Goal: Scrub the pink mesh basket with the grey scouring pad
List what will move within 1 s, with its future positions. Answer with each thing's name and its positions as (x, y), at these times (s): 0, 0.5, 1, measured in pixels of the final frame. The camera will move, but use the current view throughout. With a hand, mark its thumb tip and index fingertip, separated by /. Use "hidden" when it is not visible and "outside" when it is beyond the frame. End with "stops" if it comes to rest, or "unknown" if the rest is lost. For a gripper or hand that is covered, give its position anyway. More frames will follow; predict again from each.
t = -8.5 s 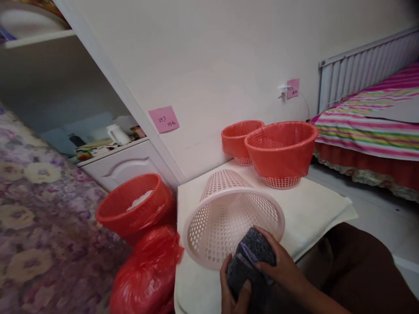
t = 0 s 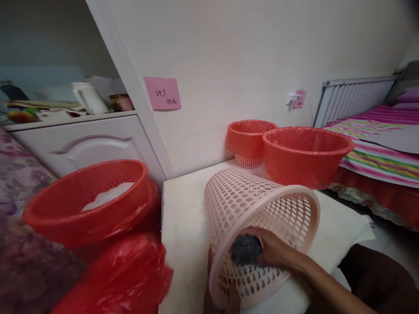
grey scouring pad: (246, 249) (239, 209) (237, 215)
right hand: (255, 263)/(239, 239) (249, 220)/(240, 202) (241, 223)/(236, 203)

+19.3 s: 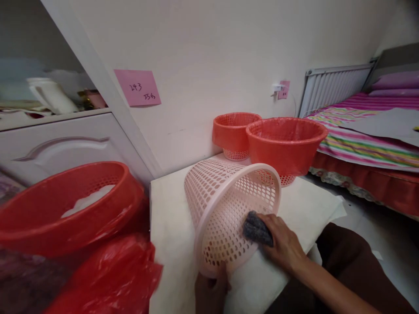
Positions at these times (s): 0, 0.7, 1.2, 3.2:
grey scouring pad: (257, 229) (263, 225) (238, 253) (263, 226)
left hand: (223, 260)/(226, 286) (218, 263)/(218, 281) (226, 258)/(227, 264) (217, 259)/(218, 275)
right hand: (268, 240)/(258, 216) (272, 235)/(263, 212) (249, 270)/(237, 237) (275, 240)/(264, 214)

